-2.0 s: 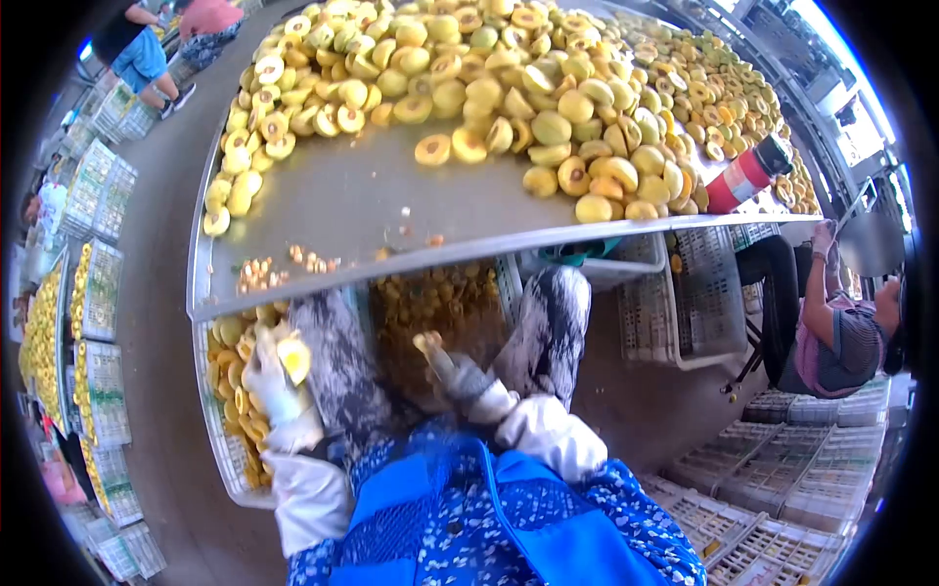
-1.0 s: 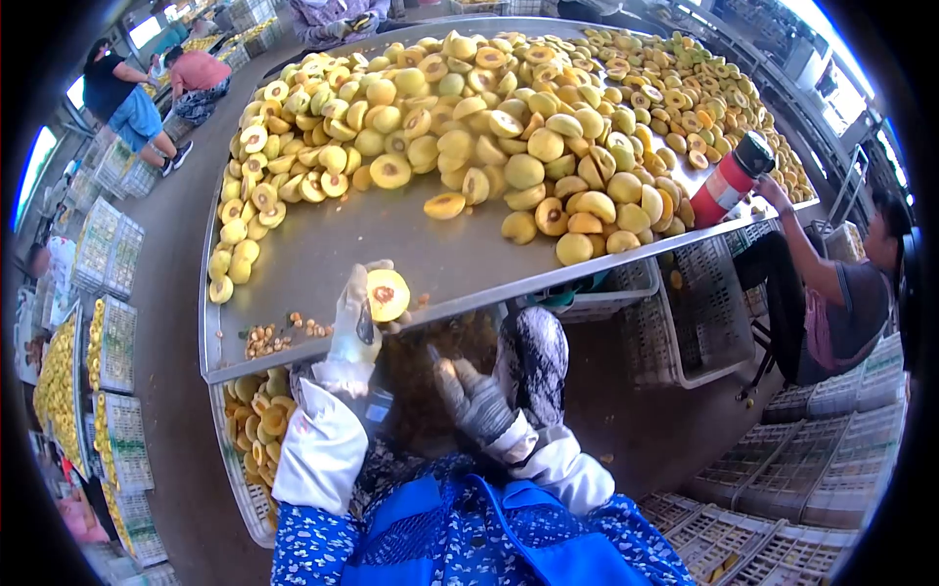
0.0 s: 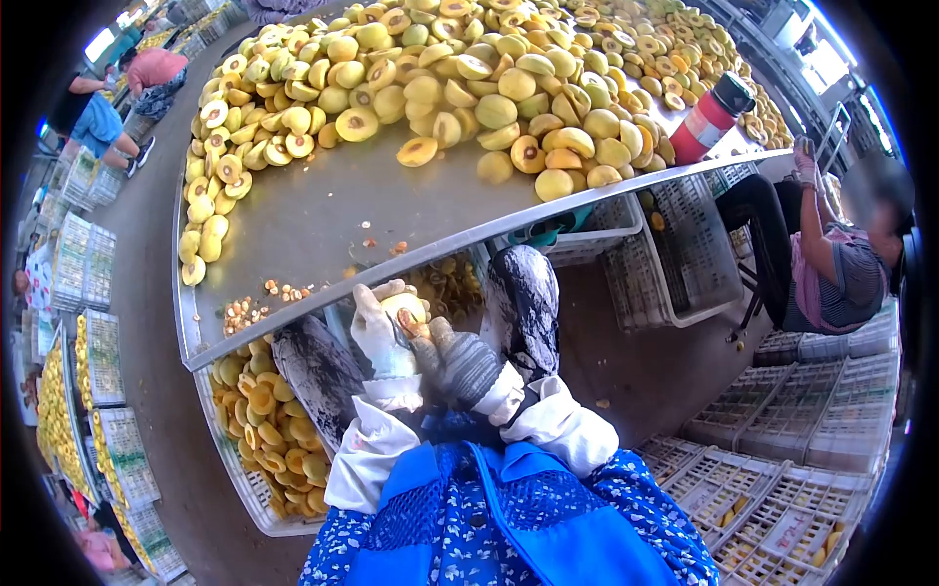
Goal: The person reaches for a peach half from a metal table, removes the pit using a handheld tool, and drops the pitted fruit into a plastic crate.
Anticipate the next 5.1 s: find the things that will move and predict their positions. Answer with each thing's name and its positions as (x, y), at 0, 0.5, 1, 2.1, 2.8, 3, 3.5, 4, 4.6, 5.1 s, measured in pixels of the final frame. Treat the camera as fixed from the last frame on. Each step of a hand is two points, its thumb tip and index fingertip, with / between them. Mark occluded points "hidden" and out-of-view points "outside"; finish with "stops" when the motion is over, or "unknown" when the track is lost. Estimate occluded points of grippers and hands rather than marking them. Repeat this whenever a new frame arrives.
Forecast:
metal pitting tool: (409, 321) (410, 324) (410, 325) (417, 338) (404, 353) (408, 351) (420, 343) (388, 310) (390, 322) (427, 354)
yellow peach half: (403, 309) (409, 312) (405, 311) (421, 321) hidden hidden hidden hidden hidden hidden
yellow peach half: (417, 151) (417, 151) (417, 151) (417, 151) (417, 151) (432, 151) (372, 217) (371, 306) (374, 317) (403, 337)
left hand: (357, 286)/(396, 288) (364, 291)/(403, 295) (362, 302)/(395, 295) (389, 275)/(433, 306) (390, 151)/(361, 133) (442, 163)/(421, 136) (340, 191)/(382, 192) (334, 293)/(368, 277) (338, 310)/(362, 298) (398, 321)/(414, 322)
right hand: (417, 343)/(430, 336) (429, 359)/(422, 333) (415, 351)/(425, 342) (430, 344)/(437, 376) (414, 361)/(407, 371) (406, 363)/(407, 365) (433, 361)/(418, 348) (411, 338)/(405, 320) (413, 357)/(411, 336) (441, 380)/(425, 362)

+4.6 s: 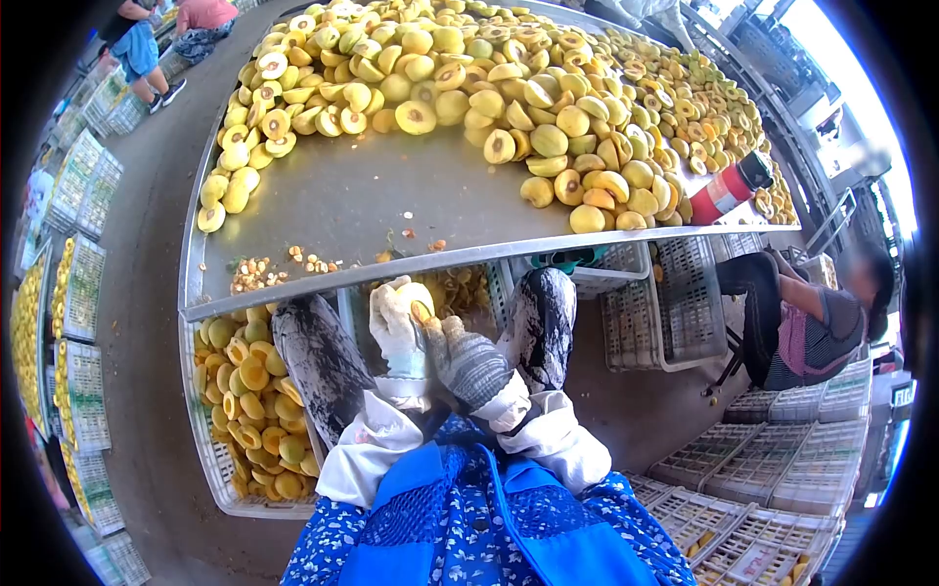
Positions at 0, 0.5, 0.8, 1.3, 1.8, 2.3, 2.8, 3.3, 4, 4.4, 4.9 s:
metal pitting tool: (423, 314) (459, 349) (443, 358) (421, 371) (427, 373) hidden hidden hidden hidden hidden (402, 327)
yellow peach half: (415, 303) (445, 328) (398, 324) hidden hidden hidden hidden hidden hidden hidden hidden
left hand: (382, 288)/(404, 283) (445, 311)/(456, 315) (375, 292)/(395, 297) (288, 401)/(263, 379) (265, 386)/(245, 363) (223, 343)/(218, 326) (233, 355)/(220, 339) (221, 346)/(200, 330) (269, 342)/(252, 318) (258, 315)/(246, 302) (241, 160)/(225, 131)
right hand: (440, 351)/(439, 331) (470, 377)/(456, 357) (487, 332)/(463, 357) (429, 372)/(429, 389) (429, 377)/(429, 387) (420, 378)/(427, 368) (412, 381)/(416, 373) (423, 381)/(428, 372) (408, 382)/(416, 374) (407, 372)/(418, 367) (414, 343)/(416, 345)

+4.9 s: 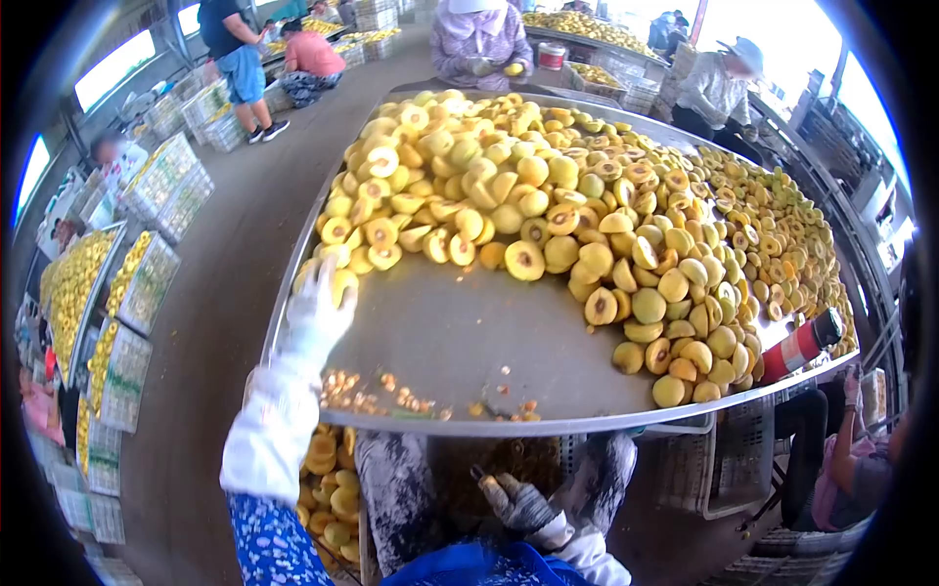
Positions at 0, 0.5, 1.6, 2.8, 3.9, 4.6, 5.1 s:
metal pitting tool: (480, 475) (496, 465) (539, 465) (524, 506) (520, 474) (509, 476) (530, 477)
yellow peach half: hidden (390, 253) (541, 462) (532, 490) (313, 463) hidden hidden
yellow peach half: (628, 356) (628, 356) (628, 356) (628, 356) (628, 356) (599, 370) (579, 377)
left hand: (347, 286)/(333, 250) (395, 267)/(397, 237) (528, 447)/(545, 441) (519, 463)/(536, 469) (317, 457)/(307, 449) (625, 361)/(629, 343) (622, 363)/(629, 340)
right hand: (489, 492)/(489, 492) (503, 491)/(500, 469) (543, 485)/(546, 471) (545, 506)/(514, 520) (522, 484)/(512, 491) (515, 485)/(500, 492) (537, 486)/(515, 492)

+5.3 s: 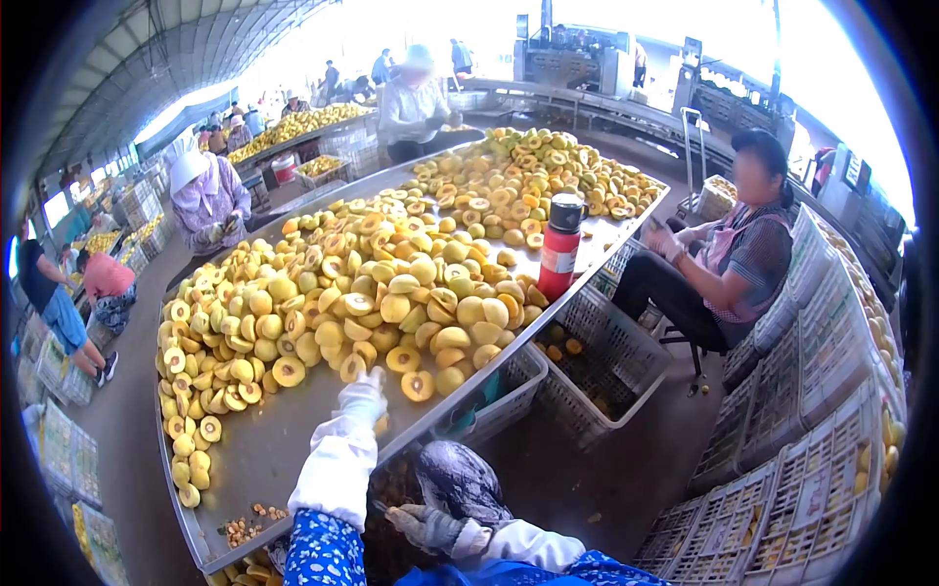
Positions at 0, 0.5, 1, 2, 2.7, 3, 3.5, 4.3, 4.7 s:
metal pitting tool: (383, 507) (374, 446) (368, 492) (381, 520) (378, 529) (381, 533) (383, 538) (383, 542) (387, 549)
yellow peach half: (368, 384) (358, 484) (349, 510) (373, 522) (362, 532) (370, 532) (375, 538) (370, 542) (378, 550)
left hand: (382, 399)/(379, 379) (332, 468)/(353, 460) (310, 502)/(341, 486) (367, 507)/(370, 503) (333, 515)/(364, 511) (339, 514)/(370, 511) (365, 526)/(374, 522) (354, 532)/(367, 527) (367, 540)/(373, 535)
right hand: (392, 515)/(389, 525) (362, 475)/(362, 458) (378, 509)/(373, 504) (392, 526)/(397, 520) (388, 536)/(398, 531) (387, 539)/(404, 537) (390, 544)/(409, 537) (387, 548)/(401, 535) (392, 556)/(406, 541)

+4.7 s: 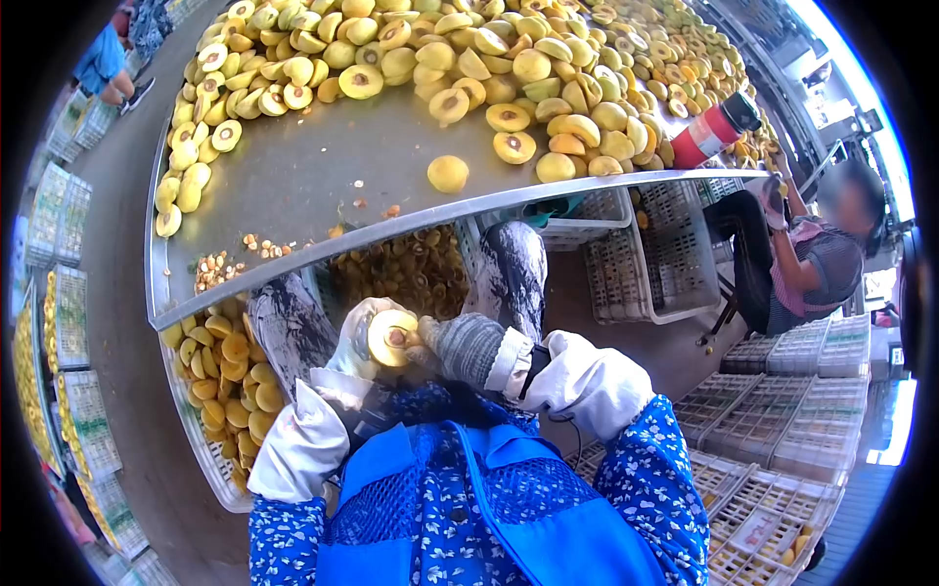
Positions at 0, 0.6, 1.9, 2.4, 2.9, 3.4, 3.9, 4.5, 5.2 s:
metal pitting tool: (405, 338) (403, 303) (467, 270) (412, 304) (408, 303) (410, 308) (416, 327) (409, 326) (406, 332)
yellow peach half: (393, 337) (394, 313) (431, 286) (376, 295) (397, 304) (402, 305) (410, 326) (404, 303) (411, 310)
left hand: (386, 319)/(394, 313) (358, 300)/(396, 277) (400, 257)/(404, 233) (334, 276)/(375, 263) (361, 283)/(397, 273) (412, 297)/(398, 282) (404, 290)/(427, 298) (381, 282)/(391, 285) (387, 291)/(401, 288)
right hand: (409, 351)/(431, 336) (398, 329)/(414, 299) (440, 287)/(430, 276) (419, 325)/(419, 309) (424, 332)/(419, 313) (424, 329)/(419, 318) (423, 338)/(414, 338) (408, 355)/(401, 336) (412, 337)/(399, 349)

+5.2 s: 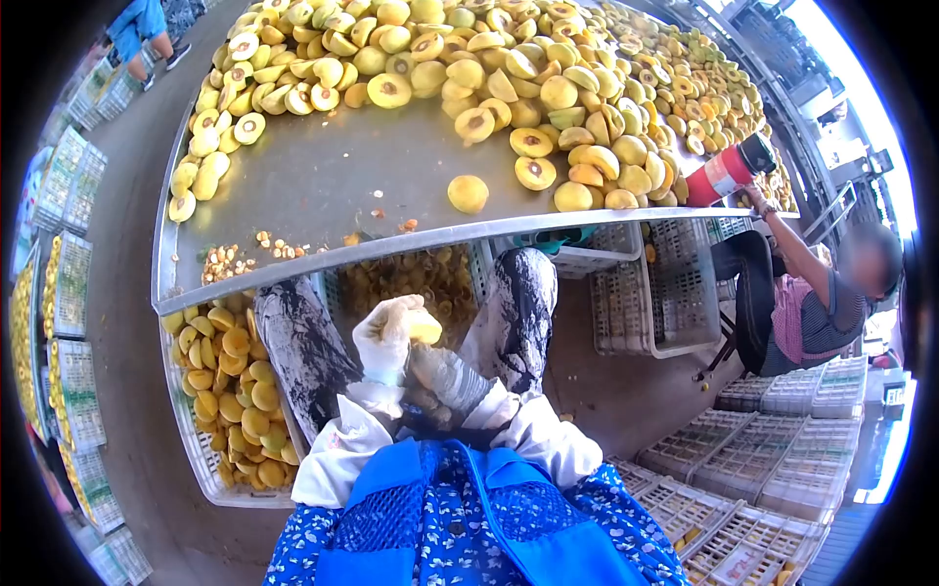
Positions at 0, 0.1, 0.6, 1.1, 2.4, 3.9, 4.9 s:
metal pitting tool: (415, 349) (415, 354) (399, 347) (370, 369) (594, 234) (609, 114) (675, 123)
yellow peach half: (421, 327) (424, 331) (405, 332) (360, 333) hidden hidden hidden
heap of peach halves: (590, 136) (590, 136) (590, 136) (590, 136) (590, 136) (542, 133) (524, 115)
left hand: (400, 306)/(413, 304) (403, 309)/(421, 307) (373, 306)/(405, 307) (322, 311)/(364, 305) (223, 316)/(201, 300) (575, 216)/(572, 206) (631, 162)/(649, 152)
right hand: (421, 354)/(406, 365) (427, 346)/(412, 368) (404, 380)/(398, 369) (383, 394)/(367, 366) (575, 257)/(590, 257) (602, 116)/(604, 117) (666, 123)/(673, 129)

